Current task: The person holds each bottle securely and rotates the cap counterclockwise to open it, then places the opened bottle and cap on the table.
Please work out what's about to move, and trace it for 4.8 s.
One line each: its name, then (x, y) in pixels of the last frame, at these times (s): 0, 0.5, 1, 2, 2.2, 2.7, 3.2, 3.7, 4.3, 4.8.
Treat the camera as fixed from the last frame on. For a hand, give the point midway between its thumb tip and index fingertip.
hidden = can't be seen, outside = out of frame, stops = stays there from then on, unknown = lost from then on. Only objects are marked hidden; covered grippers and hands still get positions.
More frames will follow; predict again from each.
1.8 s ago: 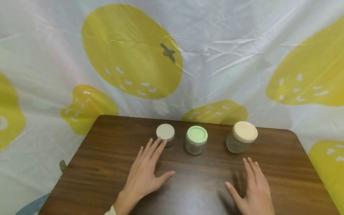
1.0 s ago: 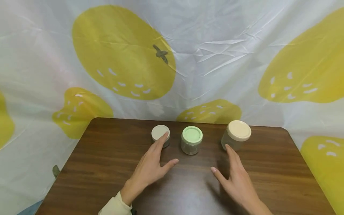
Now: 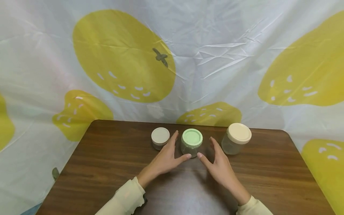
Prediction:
green jar lid: (192, 137) (192, 137) (192, 137) (192, 137) (192, 138) (195, 139) (199, 150) (201, 167) (203, 179) (204, 180)
medium clear glass jar: (191, 148) (191, 148) (191, 148) (191, 148) (191, 148) (193, 150) (191, 158) (190, 173) (190, 184) (192, 184)
left hand: (185, 140) (187, 139) (189, 140) (189, 141) (190, 141) (192, 142) (194, 152) (196, 169) (199, 179) (200, 178)
right hand: (205, 143) (199, 138) (195, 136) (194, 137) (194, 138) (196, 138) (199, 150) (200, 166) (204, 177) (203, 174)

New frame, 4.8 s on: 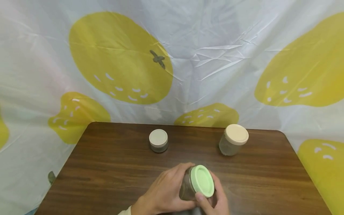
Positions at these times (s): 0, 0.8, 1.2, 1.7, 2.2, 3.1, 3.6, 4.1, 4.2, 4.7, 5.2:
green jar lid: (202, 181) (201, 176) (201, 173) (202, 175) stops
medium clear glass jar: (190, 186) (189, 180) (190, 177) stops
left hand: (198, 179) (196, 173) (195, 171) (196, 173) stops
right hand: (201, 176) (198, 171) (201, 168) (202, 170) (202, 170) (198, 169) (198, 167) (203, 167) (205, 170) stops

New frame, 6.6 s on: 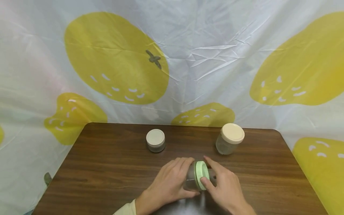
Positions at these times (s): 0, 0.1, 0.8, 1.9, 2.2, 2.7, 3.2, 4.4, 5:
right hand: (201, 163) (206, 170) (207, 174) (202, 168) (200, 167) (200, 167) (204, 164) (199, 164) (199, 168)

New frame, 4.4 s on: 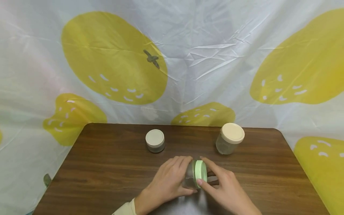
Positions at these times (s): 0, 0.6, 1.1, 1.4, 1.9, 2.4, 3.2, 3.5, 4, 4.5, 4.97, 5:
green jar lid: (201, 173) (200, 173) (200, 172) (201, 170) (203, 168) (205, 167) (202, 164) (200, 163) (201, 159) (201, 151) (200, 147) (200, 148)
medium clear glass jar: hidden (188, 174) (187, 173) (187, 172) (184, 170) (183, 166) (180, 157) (179, 154) (181, 149) (182, 143) (183, 140) (183, 140)
right hand: (199, 165) (198, 168) (199, 167) (200, 166) (201, 164) (203, 163) (202, 161) (200, 160) (201, 157) (202, 150) (201, 147) (201, 147)

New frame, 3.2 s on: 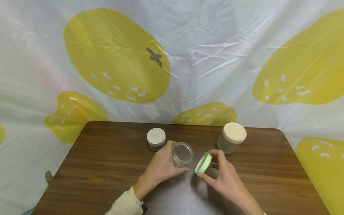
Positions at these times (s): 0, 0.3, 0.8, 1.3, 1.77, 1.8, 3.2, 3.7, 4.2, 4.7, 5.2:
green jar lid: (203, 164) (202, 162) (202, 158) (202, 150) (200, 147) (200, 147) (198, 144) (199, 145) (199, 147) (199, 149) (199, 151)
medium clear glass jar: (181, 156) (180, 153) (183, 148) (183, 142) (184, 139) stops
left hand: (184, 154) (183, 151) (185, 147) (186, 141) (187, 138) stops
right hand: (203, 160) (202, 159) (202, 156) (203, 150) (202, 147) (202, 147) (200, 144) (200, 142) (202, 145) (202, 147) (201, 149)

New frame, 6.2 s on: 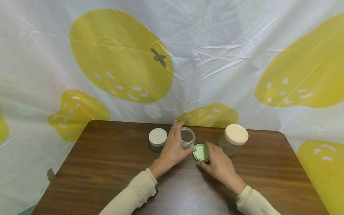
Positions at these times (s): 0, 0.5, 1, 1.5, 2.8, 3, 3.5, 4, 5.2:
large jar with cream lid: (233, 140) (233, 140) (233, 140) (233, 140) (233, 140) (234, 139) (234, 139) (234, 139) (220, 151)
left hand: (191, 134) (206, 137) (214, 135) (220, 137) (224, 137) (225, 137) (226, 139) (225, 140) (215, 151)
right hand: (203, 150) (215, 146) (240, 137) (240, 134) (233, 134) (233, 134) (234, 135) (233, 135) (220, 148)

